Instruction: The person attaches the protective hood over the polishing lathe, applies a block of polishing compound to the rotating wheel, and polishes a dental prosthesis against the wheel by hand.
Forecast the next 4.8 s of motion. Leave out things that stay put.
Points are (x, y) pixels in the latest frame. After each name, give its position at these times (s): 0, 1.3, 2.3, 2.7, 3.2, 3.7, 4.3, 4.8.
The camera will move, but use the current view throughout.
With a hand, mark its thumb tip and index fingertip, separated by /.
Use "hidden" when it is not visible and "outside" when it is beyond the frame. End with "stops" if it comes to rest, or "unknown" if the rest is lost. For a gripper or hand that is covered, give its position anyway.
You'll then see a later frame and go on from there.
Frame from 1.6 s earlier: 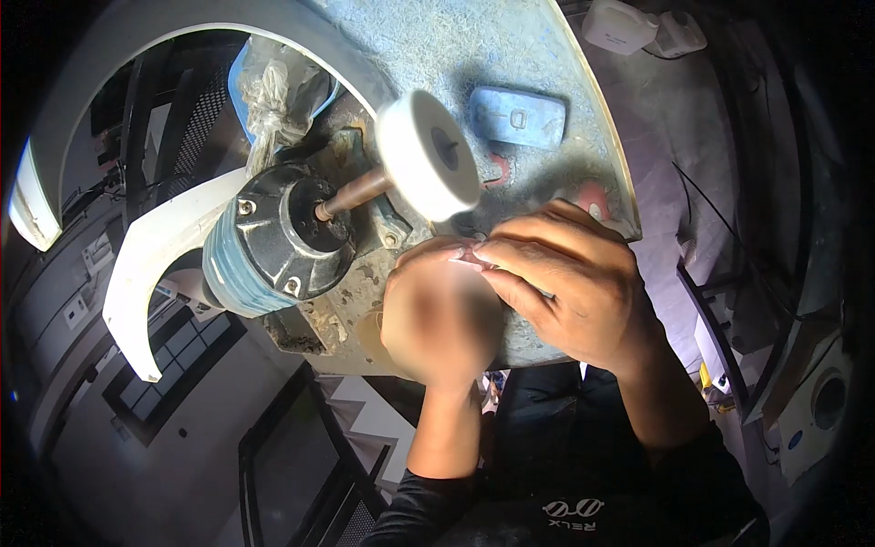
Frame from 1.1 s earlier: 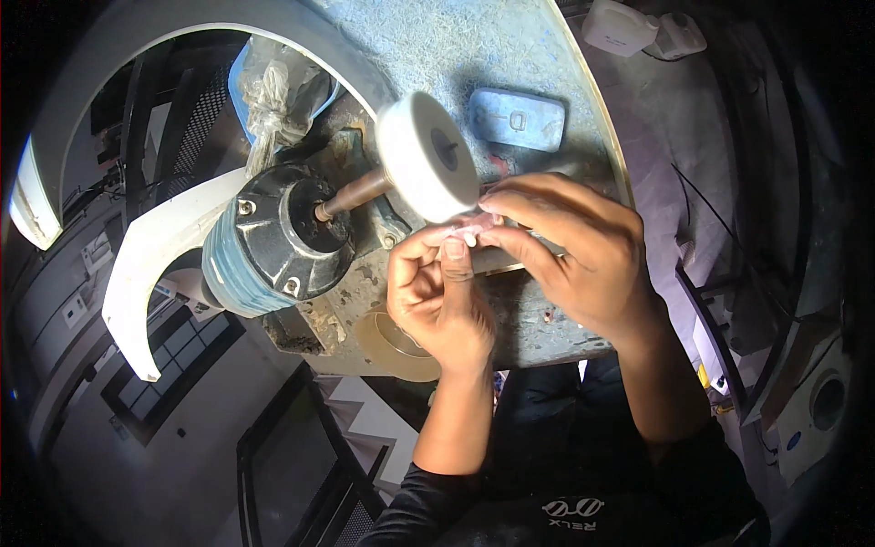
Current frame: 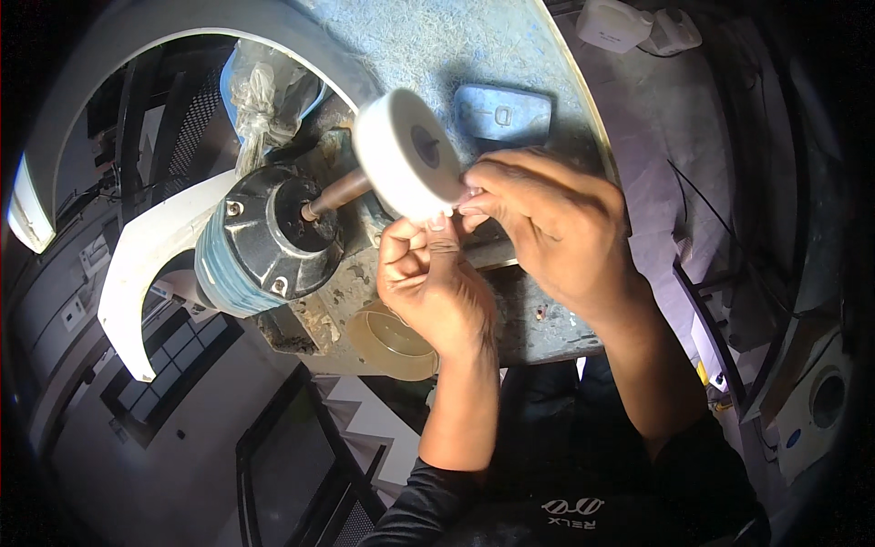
pink partial denture: (453, 205) (477, 256) (467, 217) (461, 196) (466, 200) (460, 202) (484, 195) (465, 195)
left hand: (440, 210)/(435, 206) (460, 261)/(453, 246) (446, 236)/(446, 206) (444, 207)/(457, 181) (443, 205)/(457, 196) (439, 204)/(451, 195) (457, 204)/(464, 197) (435, 197)/(442, 183)
right hand: (501, 192)/(489, 167) (504, 264)/(497, 232) (496, 216)/(482, 198) (478, 166)/(474, 168) (486, 183)/(482, 188) (491, 194)/(483, 181) (507, 192)/(504, 184) (476, 169)/(472, 172)

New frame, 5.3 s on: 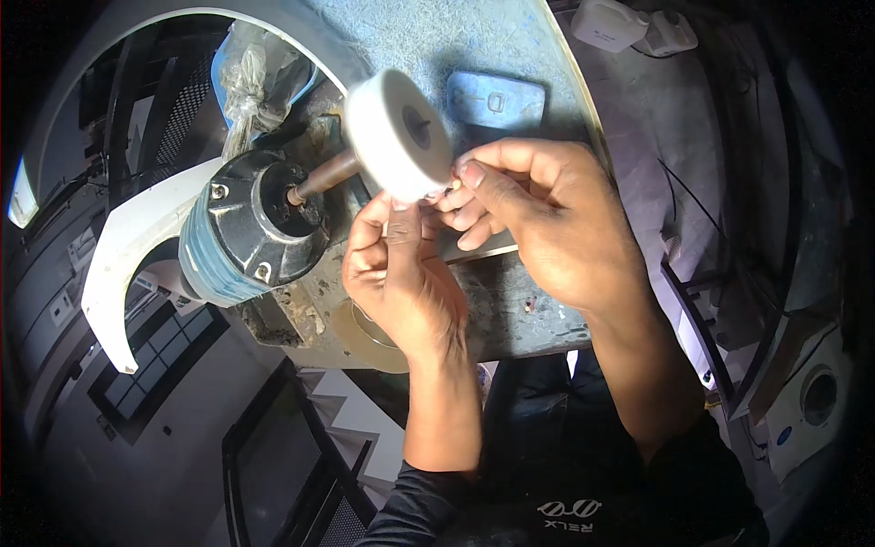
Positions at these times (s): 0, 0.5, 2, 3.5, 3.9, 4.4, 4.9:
pink partial denture: (437, 193) (436, 193) (441, 187) (432, 193) (427, 198) (422, 201) (430, 193)
left hand: (397, 194)/(404, 179) (396, 196)/(406, 194) (406, 192)/(414, 191) (401, 198)/(388, 193) (392, 199)/(378, 188) (376, 193)/(376, 178) (387, 184)/(387, 168)
right hand: (467, 165)/(452, 176) (456, 157)/(444, 172) (455, 161)/(441, 167) (461, 171)/(445, 171) (455, 189)/(439, 180) (447, 194)/(428, 188) (455, 185)/(439, 177)

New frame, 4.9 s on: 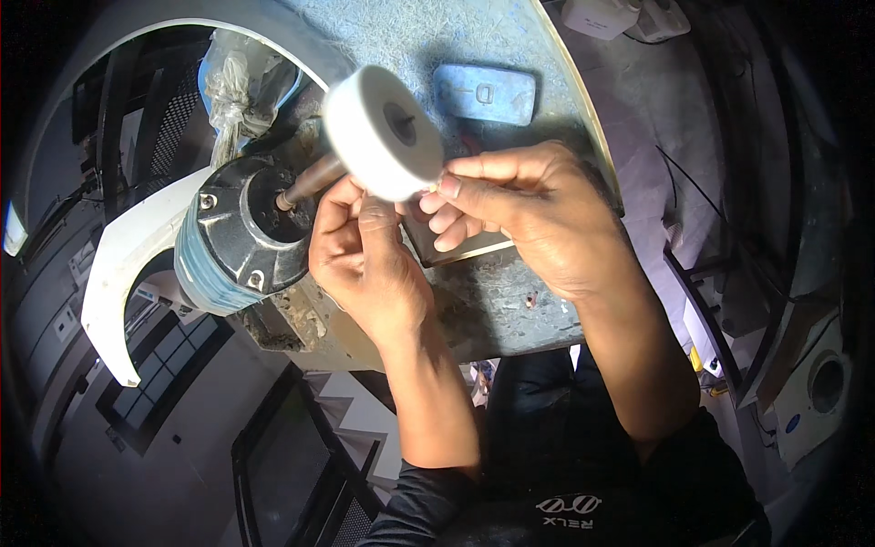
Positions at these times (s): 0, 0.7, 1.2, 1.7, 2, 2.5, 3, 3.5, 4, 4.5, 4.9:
pink partial denture: (420, 191) (418, 197) (414, 200) (431, 185) (433, 183) (429, 185) (434, 177) (431, 182) (426, 201) (415, 203) (409, 204)
left hand: (376, 185)/(375, 169) (382, 205)/(370, 191) (378, 209)/(364, 197) (387, 177)/(388, 165) (393, 178)/(398, 167) (399, 200)/(387, 195) (404, 192)/(406, 188) (398, 189)/(410, 183) (403, 219)/(387, 216) (386, 220)/(374, 210) (366, 212)/(356, 197)
right hand: (445, 183)/(428, 175) (449, 185)/(427, 178) (444, 189)/(425, 183) (452, 161)/(437, 156) (457, 155)/(441, 152) (455, 162)/(437, 162) (450, 142)/(440, 160) (448, 144)/(436, 164) (456, 179)/(432, 183) (452, 197)/(429, 194) (445, 203)/(421, 195)

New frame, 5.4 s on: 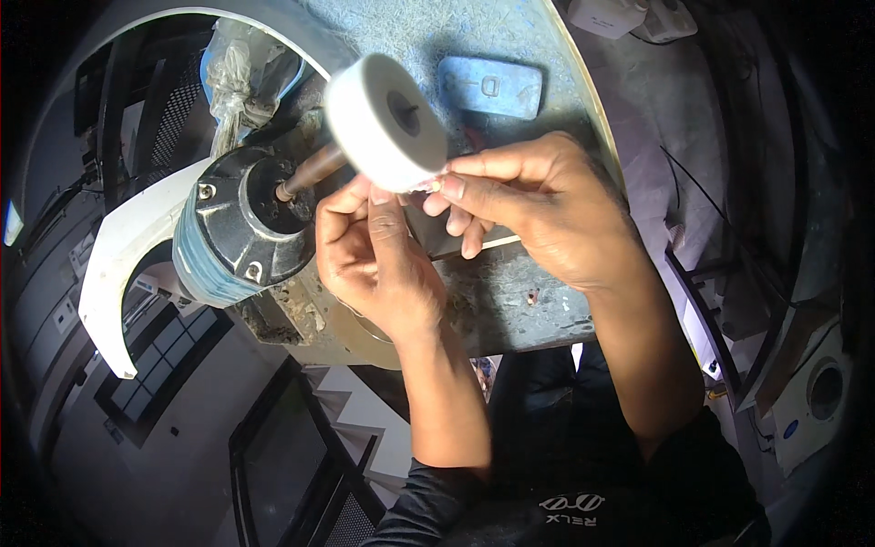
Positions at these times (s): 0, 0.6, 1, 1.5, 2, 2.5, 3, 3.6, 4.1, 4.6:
pink partial denture: (421, 186) (426, 183) (407, 197) (425, 182) (419, 185) (410, 195) (417, 189) (429, 182) (434, 180) (440, 177)
left hand: (381, 188)/(373, 179) (375, 186)/(370, 179) (380, 211)/(364, 200) (385, 181)/(376, 172) (379, 187)/(371, 181) (389, 213)/(371, 203) (376, 199)/(361, 190) (381, 180)/(382, 173) (399, 172)/(395, 171) (403, 186)/(410, 181)
right hand: (449, 181)/(430, 178) (446, 178)/(430, 183) (448, 191)/(425, 188) (449, 172)/(434, 176) (448, 179)/(431, 182) (447, 192)/(424, 188) (448, 184)/(427, 181) (454, 175)/(433, 178) (461, 158)/(444, 167) (460, 152)/(449, 164)

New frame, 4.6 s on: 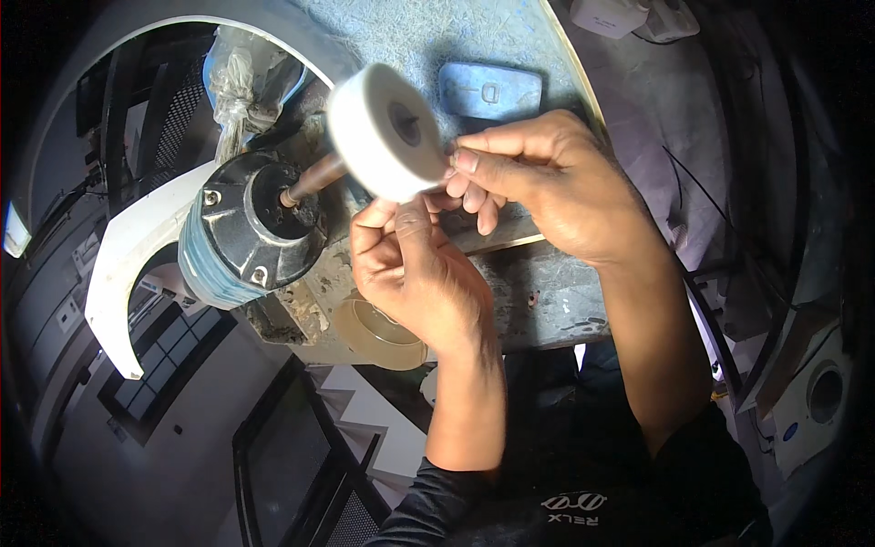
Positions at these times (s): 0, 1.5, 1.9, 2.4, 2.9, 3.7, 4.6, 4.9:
pink partial denture: (440, 182) (421, 194) (438, 184) (461, 181) (467, 183) (442, 178) (441, 182) (434, 184)
left hand: (404, 191)/(411, 186) (381, 206)/(365, 197) (418, 192)/(403, 181) (446, 190)/(416, 200) (441, 191)/(406, 217) (410, 181)/(380, 207) (404, 181)/(366, 209) (394, 186)/(364, 202)
right hand: (459, 158)/(449, 169) (452, 194)/(431, 195) (466, 186)/(460, 167) (505, 186)/(492, 166) (502, 192)/(486, 175) (457, 158)/(449, 160) (460, 166)/(449, 173) (453, 165)/(439, 173)

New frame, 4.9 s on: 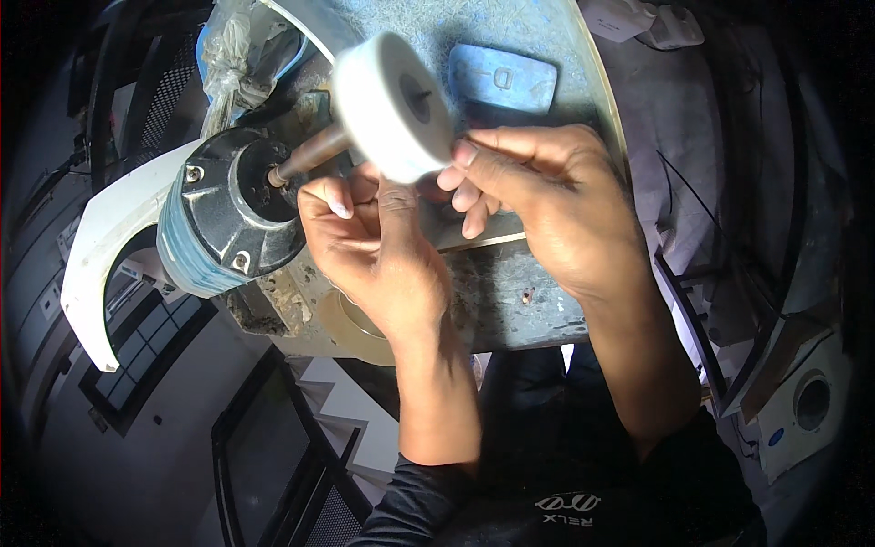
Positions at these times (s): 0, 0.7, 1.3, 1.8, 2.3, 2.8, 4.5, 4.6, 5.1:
left hand: (394, 169)/(360, 185) (395, 164)/(363, 200) (391, 163)/(370, 177) (387, 164)/(377, 177) (404, 183)/(378, 225) (409, 186)/(383, 228) (389, 154)/(401, 152) (385, 166)/(396, 139) (382, 167)/(399, 143)
right hand: (461, 150)/(443, 158) (463, 137)/(452, 161) (462, 132)/(455, 156) (463, 131)/(454, 154) (471, 165)/(455, 162) (480, 169)/(464, 152) (468, 127)/(455, 155) (467, 131)/(453, 158) (471, 136)/(453, 158)

